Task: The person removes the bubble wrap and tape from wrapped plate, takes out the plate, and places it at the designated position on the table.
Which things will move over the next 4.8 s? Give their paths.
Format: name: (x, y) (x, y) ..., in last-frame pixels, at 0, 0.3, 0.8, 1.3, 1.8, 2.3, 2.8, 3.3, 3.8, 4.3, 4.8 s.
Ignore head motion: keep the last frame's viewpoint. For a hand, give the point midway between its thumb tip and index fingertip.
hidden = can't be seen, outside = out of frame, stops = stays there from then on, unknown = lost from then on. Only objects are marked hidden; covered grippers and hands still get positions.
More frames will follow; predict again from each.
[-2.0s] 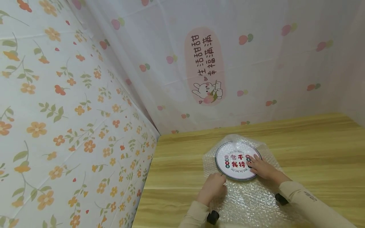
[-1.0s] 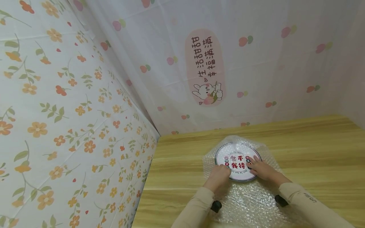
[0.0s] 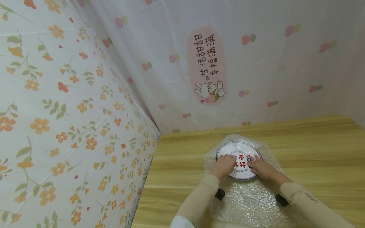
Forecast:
left hand: (236, 165) (237, 163) (240, 163) (244, 161) (243, 162) (243, 164) (245, 163) (246, 162) (246, 163) (243, 162) (240, 161)

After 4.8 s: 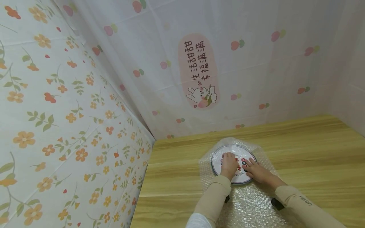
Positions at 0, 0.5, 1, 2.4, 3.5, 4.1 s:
left hand: (235, 164) (229, 161) (222, 158) (205, 151) (204, 156) (210, 157)

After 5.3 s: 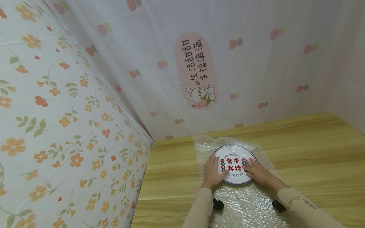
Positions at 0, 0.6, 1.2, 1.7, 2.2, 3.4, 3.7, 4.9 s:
right hand: (247, 171) (247, 171) (246, 165) (238, 160) stops

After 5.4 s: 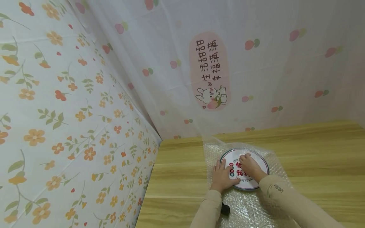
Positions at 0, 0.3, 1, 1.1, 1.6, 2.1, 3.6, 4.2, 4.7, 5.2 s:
right hand: (249, 166) (249, 166) (249, 166) (248, 166) (247, 165) (248, 165) (251, 165) (252, 164) (256, 163) (260, 163)

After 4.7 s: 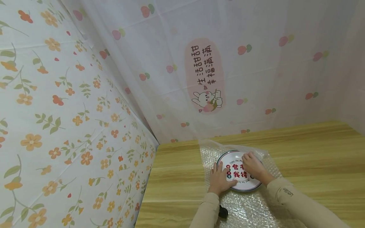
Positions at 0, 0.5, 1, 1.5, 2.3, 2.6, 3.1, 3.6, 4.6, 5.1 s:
right hand: (252, 164) (256, 163) (257, 161) (256, 157) (257, 155) (259, 156) (263, 160) (260, 162) (259, 167) (259, 168)

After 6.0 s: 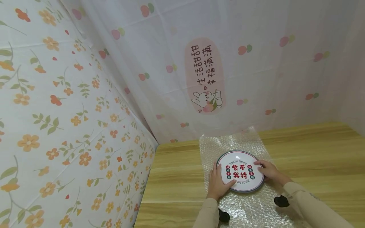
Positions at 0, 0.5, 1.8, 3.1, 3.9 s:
white plate with blue rim and red characters: (240, 171) (240, 172) (244, 172) (250, 170) (254, 169)
right hand: (260, 168) (261, 168) (265, 167) (272, 166) (277, 165)

